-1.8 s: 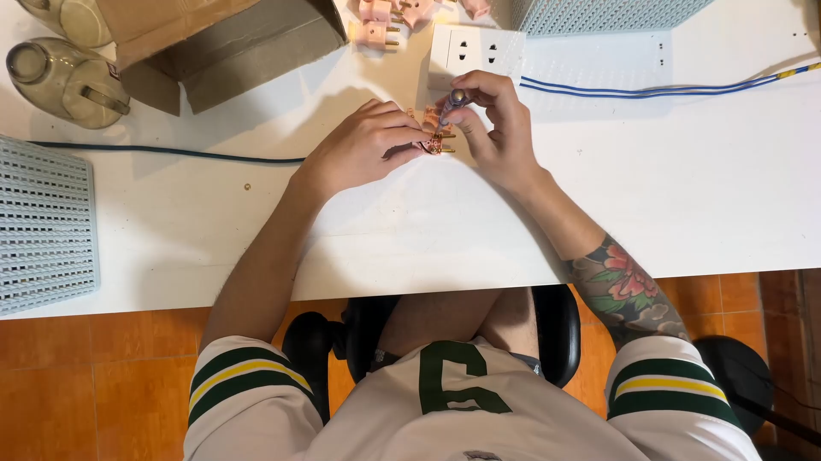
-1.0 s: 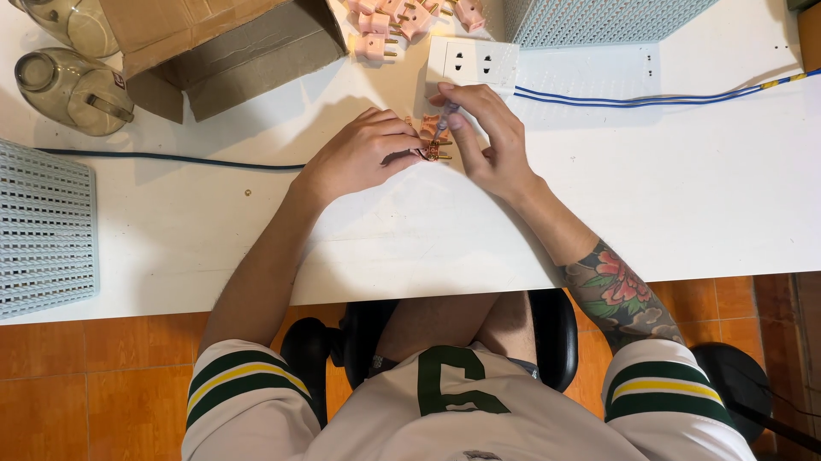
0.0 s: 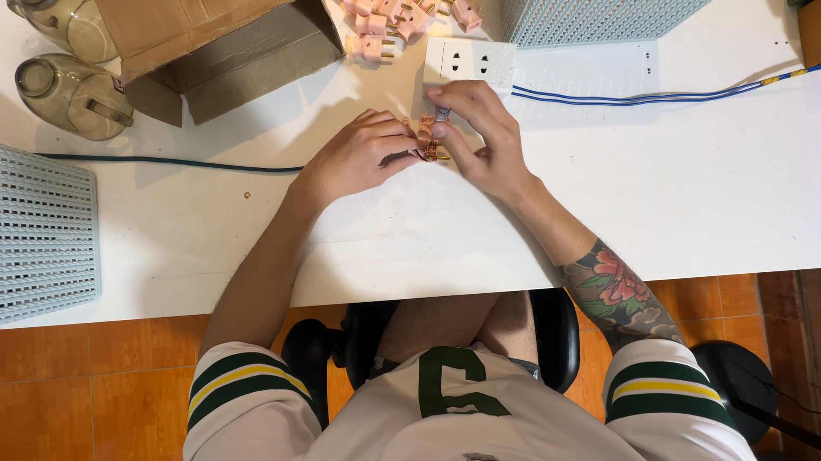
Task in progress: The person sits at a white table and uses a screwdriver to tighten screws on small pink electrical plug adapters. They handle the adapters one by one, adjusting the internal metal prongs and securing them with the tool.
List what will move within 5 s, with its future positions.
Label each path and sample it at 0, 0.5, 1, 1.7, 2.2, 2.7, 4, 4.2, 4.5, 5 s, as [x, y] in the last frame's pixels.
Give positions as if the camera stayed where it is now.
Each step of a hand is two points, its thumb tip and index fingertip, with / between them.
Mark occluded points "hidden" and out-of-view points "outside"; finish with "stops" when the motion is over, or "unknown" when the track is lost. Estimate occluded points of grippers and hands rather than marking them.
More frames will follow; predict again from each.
right hand: [437, 124]/[435, 99] [436, 122]/[433, 96] [448, 117]/[429, 94] [443, 117]/[428, 98] [443, 117]/[425, 111] [429, 122]/[430, 112] [456, 120]/[449, 111] [456, 117]/[452, 103] [438, 168]/[445, 154] [441, 158]/[440, 151]

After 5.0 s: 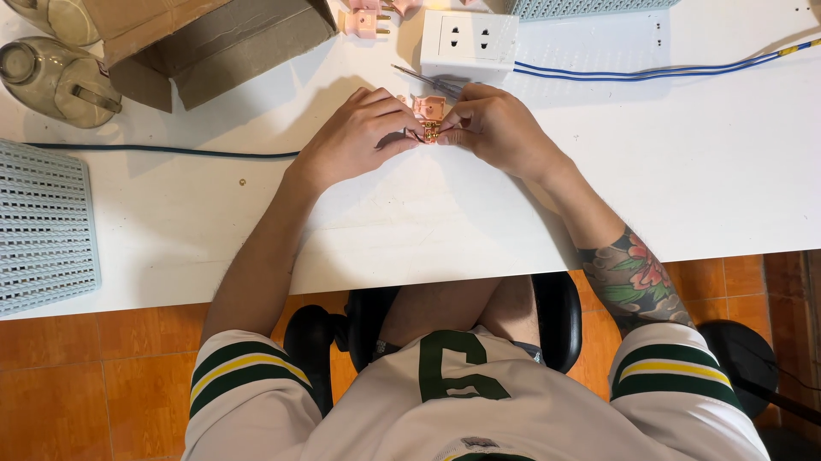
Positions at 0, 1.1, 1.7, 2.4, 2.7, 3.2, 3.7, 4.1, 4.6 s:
left hand: [418, 139]/[418, 137] [415, 108]/[412, 124] [416, 124]/[422, 116] [413, 127]/[413, 125] [417, 128]/[414, 127] [415, 127]/[414, 128] [415, 129]/[415, 129] [404, 141]/[408, 124] [405, 132]/[407, 132]
right hand: [440, 140]/[439, 132] [431, 117]/[428, 107] [430, 120]/[427, 104] [437, 135]/[438, 128] [440, 132]/[437, 125] [436, 134]/[433, 127] [429, 137]/[428, 129] [426, 139]/[428, 131] [432, 138]/[427, 132]

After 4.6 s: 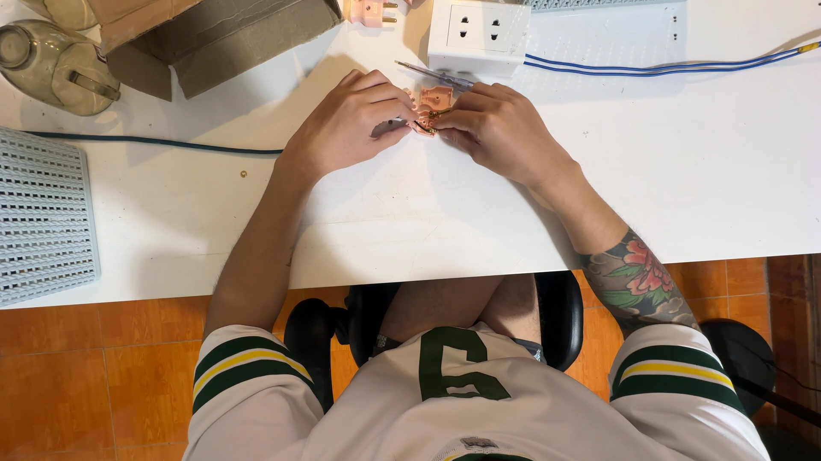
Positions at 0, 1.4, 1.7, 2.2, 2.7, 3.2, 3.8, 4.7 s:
right hand: [438, 131]/[433, 125] [446, 132]/[436, 131] [445, 127]/[450, 121] [443, 122]/[445, 119] [433, 137]/[431, 131] [437, 134]/[432, 132] [440, 136]/[437, 135] [471, 93]/[473, 81]

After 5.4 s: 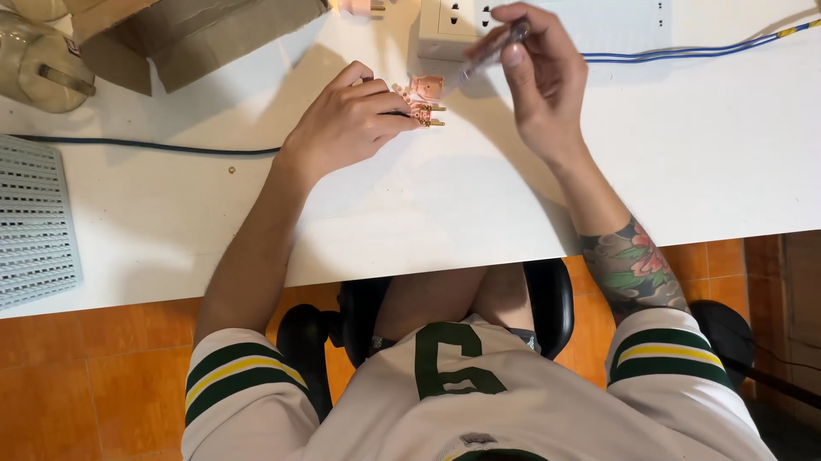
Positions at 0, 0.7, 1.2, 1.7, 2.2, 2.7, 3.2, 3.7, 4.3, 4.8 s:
clear-handled tester screwdriver: [494, 49] [450, 89] [442, 87] [432, 104] [437, 101] [430, 101] [435, 106] [435, 105] [438, 104] [434, 99]
left hand: [395, 106]/[416, 125] [402, 109]/[413, 126] [402, 108]/[416, 125] [409, 123]/[409, 129] [407, 115]/[407, 129] stops
right hand: [511, 46]/[497, 16] [465, 87]/[450, 64] [440, 95]/[445, 60] [421, 110]/[420, 80] [432, 101]/[428, 78] [433, 100]/[414, 79] [438, 105]/[415, 81] [428, 108]/[424, 83] [432, 109]/[426, 82] [434, 103]/[424, 77]

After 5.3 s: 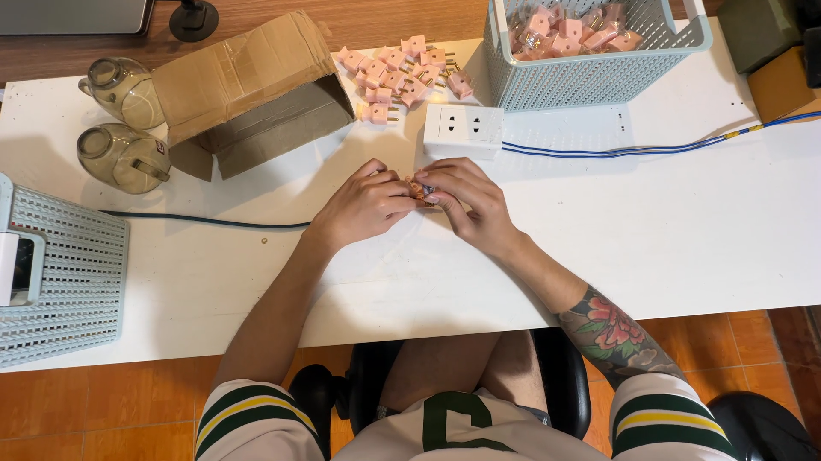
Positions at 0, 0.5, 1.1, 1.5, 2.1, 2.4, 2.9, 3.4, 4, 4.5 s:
clear-handled tester screwdriver: [428, 191] [429, 191] [434, 188] [433, 182] [463, 158] [444, 167] [435, 158] [417, 154] stops
left hand: [412, 196]/[409, 208] [413, 195]/[407, 210] [413, 196]/[400, 212] [414, 197]/[406, 212] [406, 193]/[405, 191] [373, 177]/[381, 176] [408, 179]/[408, 174] [412, 183]/[405, 177] [406, 179]/[403, 173] [410, 178]/[407, 170]
right hand: [424, 192]/[419, 177] [426, 191]/[421, 177] [423, 196]/[435, 172] [427, 187]/[425, 165] [454, 162]/[473, 147] [454, 172]/[470, 161] [466, 174]/[460, 166] [448, 175]/[445, 168] [420, 185]/[423, 177] [423, 184]/[422, 177]

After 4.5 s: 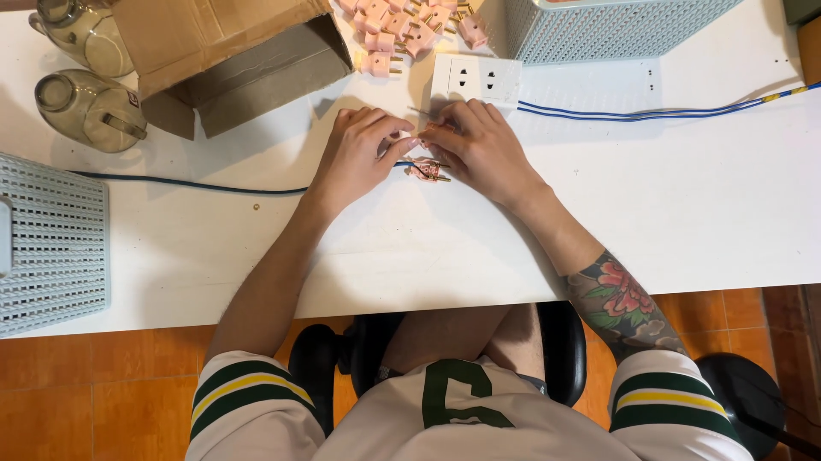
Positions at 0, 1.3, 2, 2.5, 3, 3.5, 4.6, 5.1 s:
small pink clamp strip: [414, 137] [409, 134] [412, 136] [409, 125] [418, 144] [421, 156] [432, 163] [430, 164]
left hand: [415, 141]/[411, 132] [405, 139]/[407, 131] [408, 140]/[409, 135] [413, 131]/[418, 127] [417, 145]/[427, 149] [428, 157]/[438, 165] [423, 180]/[422, 159] [434, 183]/[431, 149]
right hand: [429, 148]/[428, 141] [426, 149]/[434, 139] [430, 146]/[435, 138] [422, 132]/[422, 129] [420, 152]/[422, 129] [421, 168]/[423, 142] [433, 178]/[437, 151] [438, 170]/[442, 141]

